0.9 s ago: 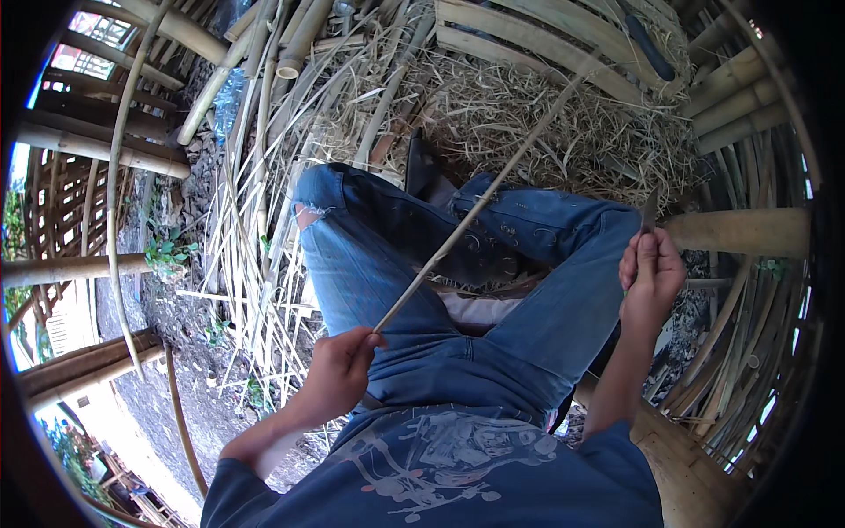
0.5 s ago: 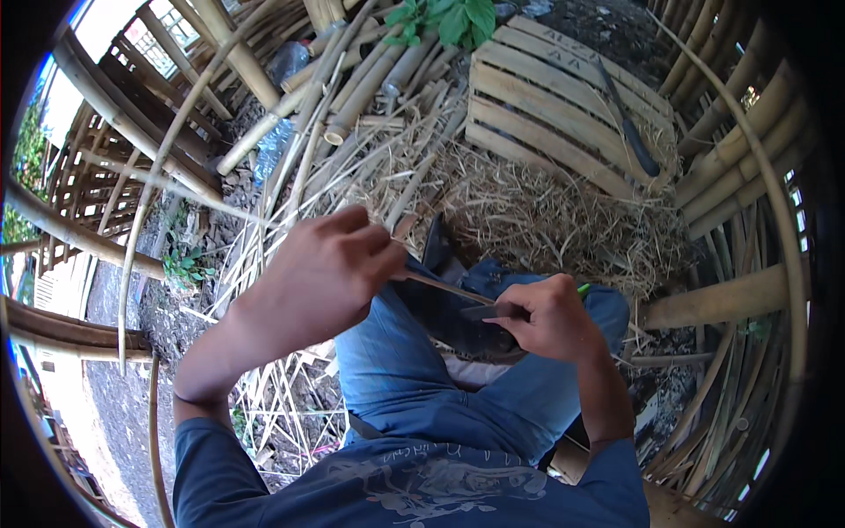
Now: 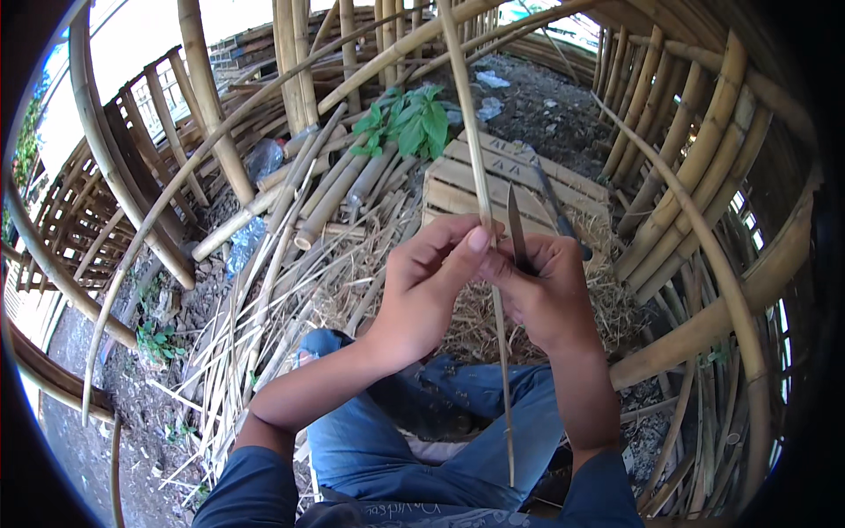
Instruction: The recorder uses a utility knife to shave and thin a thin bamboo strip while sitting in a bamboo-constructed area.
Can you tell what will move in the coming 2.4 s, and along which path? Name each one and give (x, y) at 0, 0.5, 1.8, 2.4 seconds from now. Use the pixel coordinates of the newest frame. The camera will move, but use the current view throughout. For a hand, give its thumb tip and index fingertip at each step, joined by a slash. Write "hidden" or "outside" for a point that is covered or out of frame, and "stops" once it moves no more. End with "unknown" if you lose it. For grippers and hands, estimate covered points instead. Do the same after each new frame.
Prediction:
thin bamboo strip: (487, 224) (459, 108) (537, 363) (526, 365)
green-handled utility knife: (520, 251) (554, 220) (433, 436) (434, 439)
left hand: (472, 235)/(492, 231) (452, 59)/(488, 102) (417, 439)/(426, 439) (419, 442)/(420, 444)
right hand: (475, 257)/(481, 278) (565, 218)/(522, 237) (437, 434)/(439, 455) (438, 436)/(437, 451)

